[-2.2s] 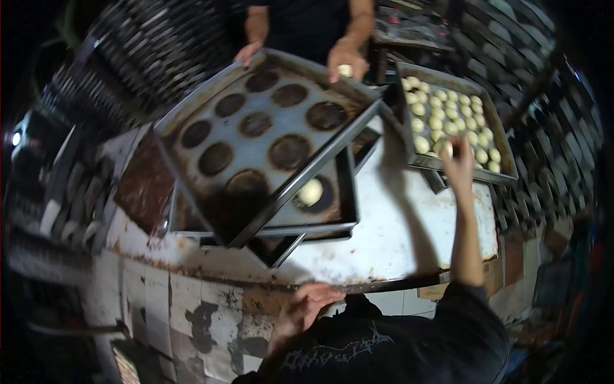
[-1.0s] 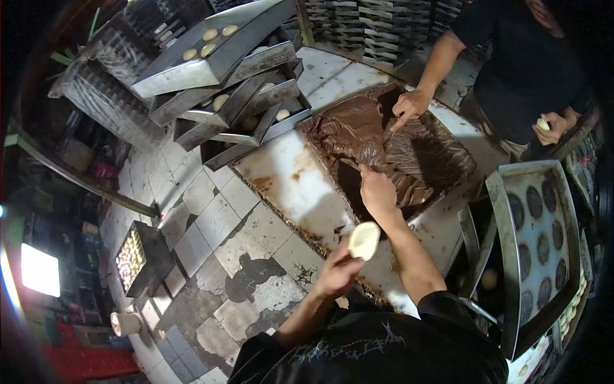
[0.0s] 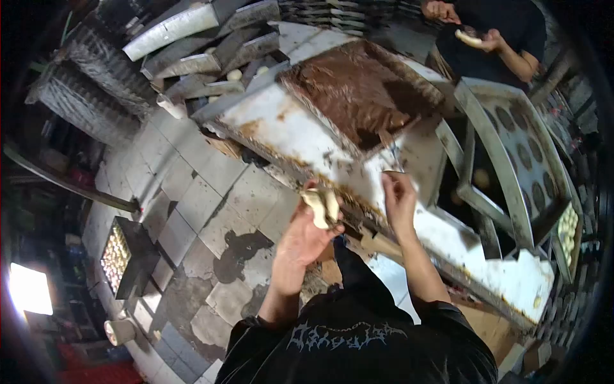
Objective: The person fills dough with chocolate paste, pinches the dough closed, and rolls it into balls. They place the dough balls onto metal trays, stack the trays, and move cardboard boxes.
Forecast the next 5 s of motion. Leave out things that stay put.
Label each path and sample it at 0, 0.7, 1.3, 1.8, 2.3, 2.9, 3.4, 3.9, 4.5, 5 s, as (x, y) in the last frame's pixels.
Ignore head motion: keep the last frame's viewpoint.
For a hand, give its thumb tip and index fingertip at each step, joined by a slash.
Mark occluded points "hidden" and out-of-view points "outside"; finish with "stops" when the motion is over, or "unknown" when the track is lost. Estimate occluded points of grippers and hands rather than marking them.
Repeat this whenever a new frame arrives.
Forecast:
pale dough ball: (322, 206) (484, 290) hidden hidden (527, 201) stops
pale dough ball: hidden hidden hidden hidden hidden (571, 237) (418, 304) (376, 213) (313, 107) (341, 165)
metal spoon: (391, 150) (391, 150) (391, 150) (391, 150) (391, 150) (391, 150) (391, 150) (314, 153) (325, 89) (388, 142)
left hand: (311, 209)/(315, 178) (492, 297)/(495, 281) (517, 295)/(521, 285) (485, 300)/(490, 292) (506, 301)/(512, 292) (537, 286)/(534, 276) (435, 322)/(430, 296) (367, 214)/(364, 197) (302, 92)/(312, 84) (346, 147)/(336, 127)
right hand: (385, 175)/(383, 173) (502, 302)/(505, 293) (521, 286)/(522, 285) (515, 291)/(519, 283) (556, 191)/(553, 186) (576, 237)/(579, 236) (424, 254)/(420, 248) (342, 168)/(335, 154) (344, 106)/(336, 92) (388, 155)/(385, 148)

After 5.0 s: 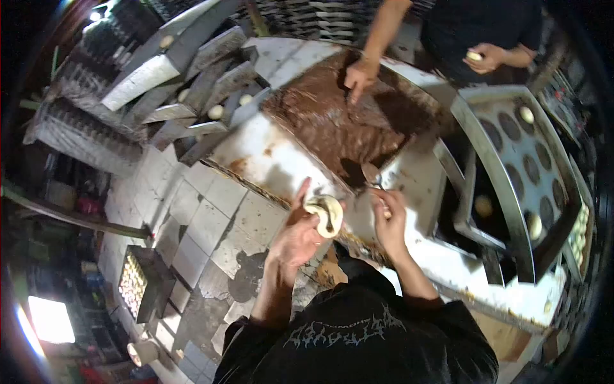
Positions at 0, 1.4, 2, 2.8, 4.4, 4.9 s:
pale dough ball: (325, 215) hidden (577, 250) (550, 208) stops
pale dough ball: hidden hidden hidden (576, 227) (299, 169) (324, 256)
metal spoon: (375, 182) hidden (505, 240) hidden (313, 142) (390, 196)
left hand: (321, 213)/(314, 178) (509, 307)/(511, 286) (483, 334)/(497, 307) (533, 312)/(540, 295) (286, 166)/(299, 153) (321, 276)/(312, 231)
right hand: (376, 198)/(373, 189) (526, 301)/(528, 301) (586, 254)/(586, 247) (587, 231)/(590, 229) (336, 156)/(326, 143) (386, 227)/(386, 217)

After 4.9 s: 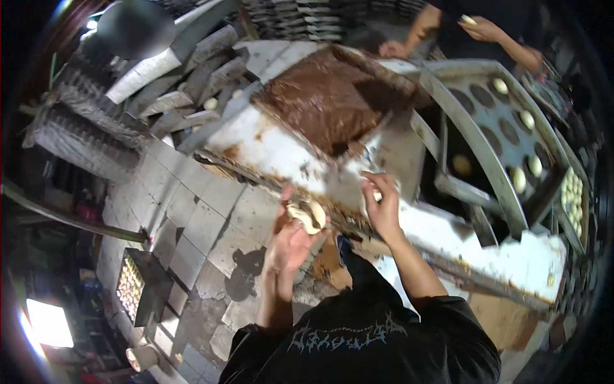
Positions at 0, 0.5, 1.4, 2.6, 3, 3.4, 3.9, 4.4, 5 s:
pale dough ball: (308, 215) (430, 275) hidden (544, 151) stops
pale dough ball: hidden hidden hidden (571, 186) (471, 287) (355, 283) (316, 158) (270, 117) (394, 254)
metal spoon: (366, 158) (366, 158) (366, 158) (366, 158) (366, 158) (361, 154) (303, 116) (355, 151) (371, 166)
left hand: (301, 219)/(294, 186) (437, 281)/(443, 264) (503, 282)/(503, 270) (531, 258)/(530, 253) (467, 294)/(470, 284) (352, 290)/(348, 278) (323, 164)/(315, 150) (257, 119)/(268, 108) (382, 242)/(388, 227)
right hand: (364, 181)/(363, 173) (450, 300)/(451, 292) (526, 274)/(527, 274) (567, 191)/(569, 191) (471, 316)/(467, 311) (360, 167)/(368, 161) (310, 116)/(306, 114) (362, 162)/(356, 141) (400, 272)/(400, 252)

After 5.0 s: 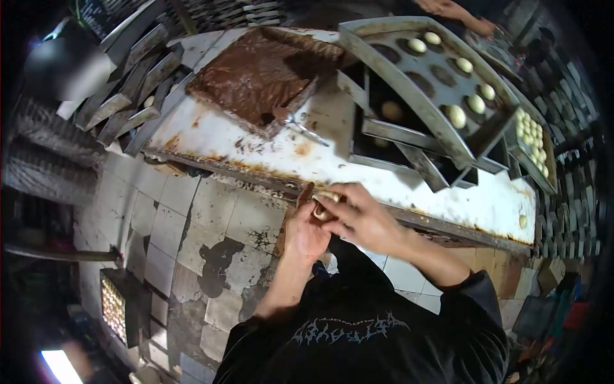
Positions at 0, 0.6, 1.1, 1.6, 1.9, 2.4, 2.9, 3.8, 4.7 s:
pale dough ball: (325, 204) (497, 211) (510, 204) (471, 204) (466, 215) (483, 214) (523, 228) (482, 242) (515, 201)
left hand: (312, 194)/(318, 180) (505, 216)/(502, 206) (515, 210)/(513, 198) (469, 191)/(478, 189) (473, 214)/(471, 202) (489, 197)/(491, 194) (534, 216)/(531, 185) (491, 235)/(493, 218) (523, 190)/(521, 189)
right hand: (332, 219)/(327, 197) (516, 219)/(518, 200) (530, 204)/(528, 196) (487, 217)/(492, 207) (480, 222)/(488, 210) (488, 228)/(496, 221) (536, 220)/(538, 213) (494, 244)/(500, 232) (527, 210)/(532, 201)

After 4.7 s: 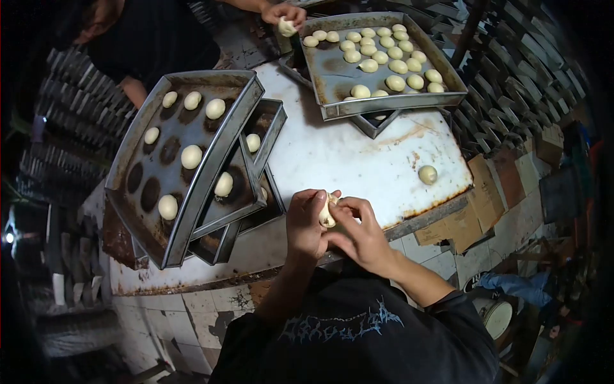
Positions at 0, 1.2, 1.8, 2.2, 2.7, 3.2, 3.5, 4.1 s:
pale dough ball: (327, 210) hidden (144, 192) stops
shiny metal baking tray with faint round marks: hidden hidden hidden hidden (472, 241) (476, 239) (482, 282) (477, 284)
left hand: (318, 194)/(322, 190) (226, 299)/(234, 282) (224, 324)/(248, 305) (402, 282)/(410, 276) (386, 260)/(380, 264) (397, 260)/(392, 263) (360, 285)/(358, 285) (351, 343)/(355, 323)
right hand: (331, 229)/(333, 208) (317, 208)/(319, 200) (114, 190)/(135, 175) (490, 228)/(479, 230) (469, 251)/(463, 253) (471, 253)/(472, 255) (480, 302)/(483, 309) (479, 354)/(477, 350)

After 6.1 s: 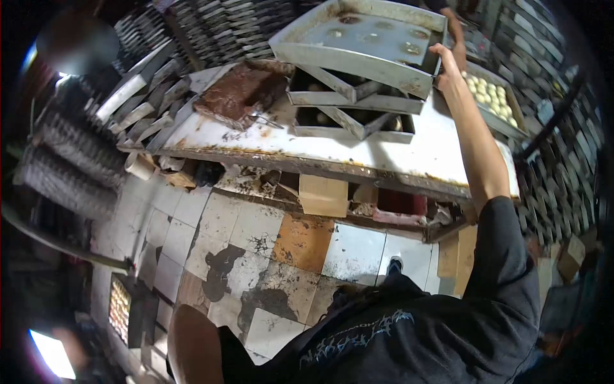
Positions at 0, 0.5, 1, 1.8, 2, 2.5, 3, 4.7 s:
pale dough ball: hidden hidden (475, 96) (280, 203) (232, 174) (204, 115) (191, 101) (438, 147)
metal spoon: (264, 120) (264, 120) (264, 120) (264, 120) (259, 117) (216, 105) (209, 110) (310, 96)

